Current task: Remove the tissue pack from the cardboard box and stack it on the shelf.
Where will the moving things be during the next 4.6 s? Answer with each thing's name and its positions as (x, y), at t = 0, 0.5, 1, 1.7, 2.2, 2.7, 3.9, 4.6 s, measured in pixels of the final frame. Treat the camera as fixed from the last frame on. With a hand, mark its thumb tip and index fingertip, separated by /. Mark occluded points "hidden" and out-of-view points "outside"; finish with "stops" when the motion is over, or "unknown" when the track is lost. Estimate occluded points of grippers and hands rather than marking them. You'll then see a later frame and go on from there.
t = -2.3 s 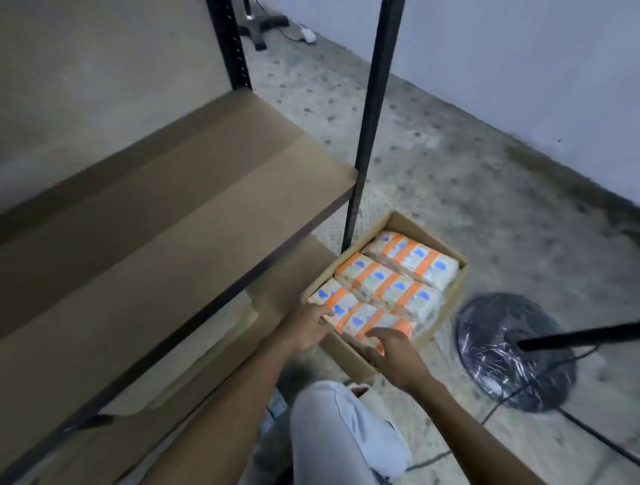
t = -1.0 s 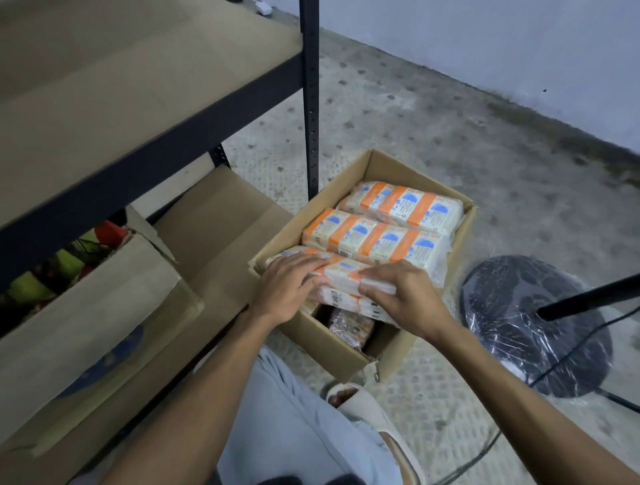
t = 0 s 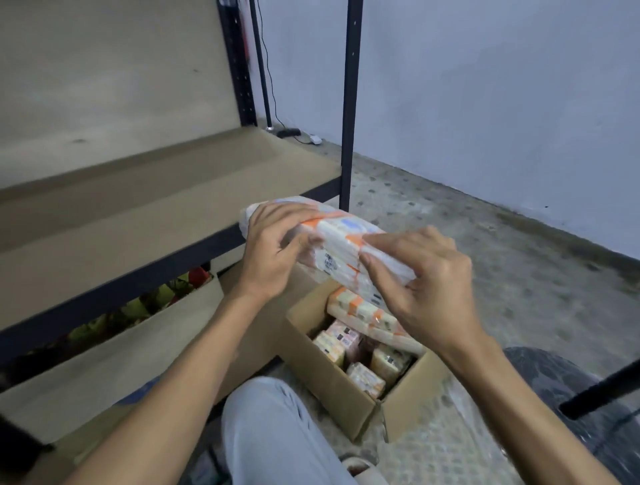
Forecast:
large orange-striped white tissue pack: (335, 245) (246, 196) (223, 196) (195, 181) (226, 164) (257, 144) (260, 134) (262, 139)
left hand: (320, 225)/(323, 212) (211, 173)/(221, 157) (174, 186)/(183, 166) (177, 212)/(162, 197) (178, 208)/(168, 194) (211, 181)/(200, 169) (215, 183)/(205, 173) (237, 200)/(232, 189)
right hand: (367, 256)/(365, 239) (257, 202)/(255, 184) (206, 206)/(206, 193) (193, 213)/(198, 168) (222, 190)/(226, 154) (261, 162)/(265, 131) (263, 153)/(264, 122) (270, 192)/(271, 176)

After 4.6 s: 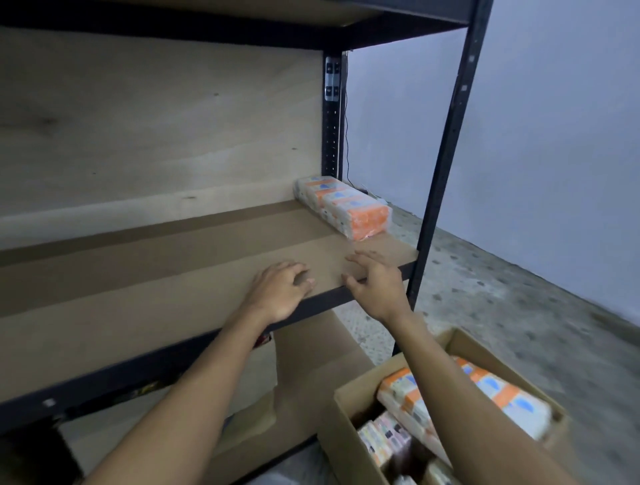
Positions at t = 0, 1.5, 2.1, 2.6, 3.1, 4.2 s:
large orange-striped white tissue pack: (410, 405) (441, 417) (446, 418) (471, 395) (478, 330) (301, 250)
left hand: (313, 276)/(308, 263) (436, 436)/(441, 397) (441, 421)/(444, 397) (455, 400)/(463, 374) (455, 334)/(472, 303) (271, 260)/(265, 228)
right hand: (345, 273)/(347, 256) (452, 454)/(464, 424) (459, 441)/(462, 418) (484, 428)/(491, 399) (509, 375)/(520, 340) (289, 271)/(302, 253)

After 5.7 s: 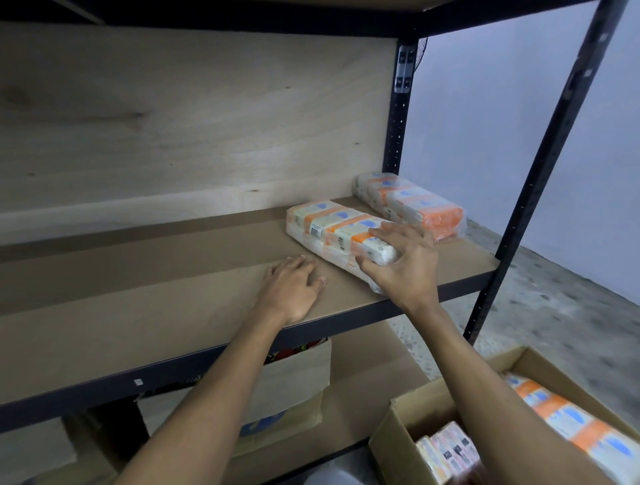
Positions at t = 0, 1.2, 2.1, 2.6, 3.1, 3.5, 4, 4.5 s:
large orange-striped white tissue pack: (342, 238) (407, 180) (400, 179) (401, 177) (412, 179) stops
left hand: (324, 273)/(315, 254) (351, 255)/(344, 240) (352, 255)/(345, 240) (351, 255)/(344, 241) (352, 261)/(347, 250) (409, 308)/(409, 285) (505, 420)/(507, 377) (523, 427)/(528, 396)
right hand: (356, 254)/(370, 233) (421, 186)/(434, 176) (408, 191)/(422, 171) (413, 193)/(429, 170) (426, 218)/(430, 196) (429, 306)/(432, 278) (520, 441)/(527, 401) (551, 451)/(562, 417)

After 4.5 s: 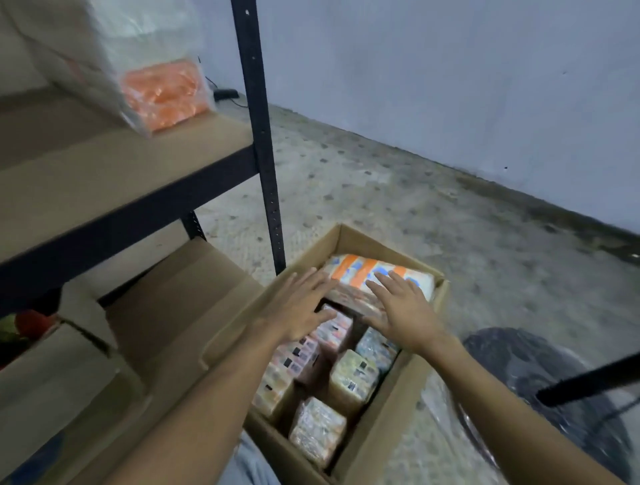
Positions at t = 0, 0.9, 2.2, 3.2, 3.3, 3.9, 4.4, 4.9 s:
large orange-striped white tissue pack: (375, 282) (368, 280) (213, 208) outside outside outside outside outside
left hand: (337, 308)/(339, 275) (363, 289)/(363, 262) (174, 239)/(180, 135) outside outside outside outside outside
right hand: (362, 316)/(369, 280) (374, 300)/(378, 270) (213, 274)/(230, 180) outside outside outside outside outside

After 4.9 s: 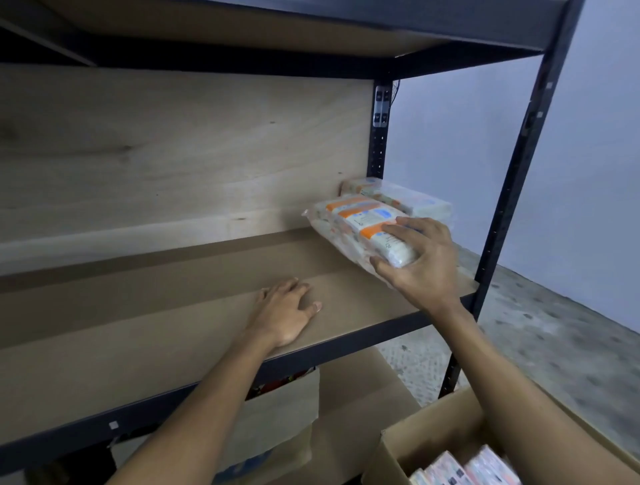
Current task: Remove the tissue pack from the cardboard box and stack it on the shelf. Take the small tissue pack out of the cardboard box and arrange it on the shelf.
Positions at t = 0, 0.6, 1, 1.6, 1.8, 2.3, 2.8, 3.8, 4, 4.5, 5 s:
large orange-striped white tissue pack: (365, 230) (402, 177) (392, 178) (386, 179) (386, 179) (387, 178) (394, 177) stops
small pink tissue pack: (446, 471) (446, 471) (446, 471) (446, 471) (446, 471) (446, 471) (446, 471) (446, 471) (446, 471) (446, 471) (458, 477)
left hand: (320, 299)/(309, 278) (347, 272)/(337, 256) (349, 273)/(340, 259) (349, 274)/(341, 261) (349, 273)/(341, 261) (349, 273)/(340, 260) (348, 275)/(338, 261) (480, 440)/(471, 399) (473, 467)/(458, 432) (443, 460)/(421, 453) (449, 480)/(413, 469)
right hand: (371, 258)/(383, 227) (415, 190)/(427, 165) (404, 184)/(414, 165) (393, 183)/(402, 167) (394, 185)/(402, 166) (396, 184)/(405, 164) (407, 198)/(409, 176) (484, 427)/(476, 397) (480, 464)/(475, 432) outside/(438, 445) outside/(450, 448)

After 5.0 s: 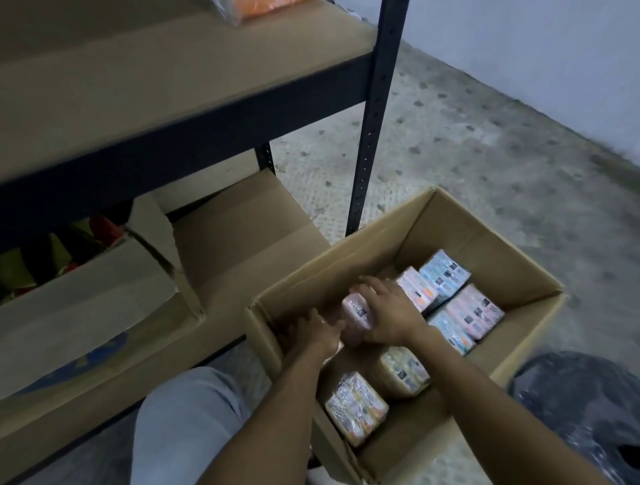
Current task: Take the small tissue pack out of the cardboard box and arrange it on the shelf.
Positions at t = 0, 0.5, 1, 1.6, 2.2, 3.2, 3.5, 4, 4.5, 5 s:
small yellow tissue pack: (330, 350) (334, 347) (329, 341) (298, 385) hidden hidden hidden hidden hidden hidden
small pink tissue pack: (357, 313) (355, 312) (367, 318) (403, 315) hidden hidden outside outside outside outside
left hand: (344, 320)/(312, 313) (338, 324)/(325, 318) (338, 316)/(333, 303) (324, 326)/(325, 287) unknown
right hand: (352, 326)/(352, 287) (353, 327)/(351, 289) (366, 329)/(364, 281) (405, 327)/(419, 246) unknown

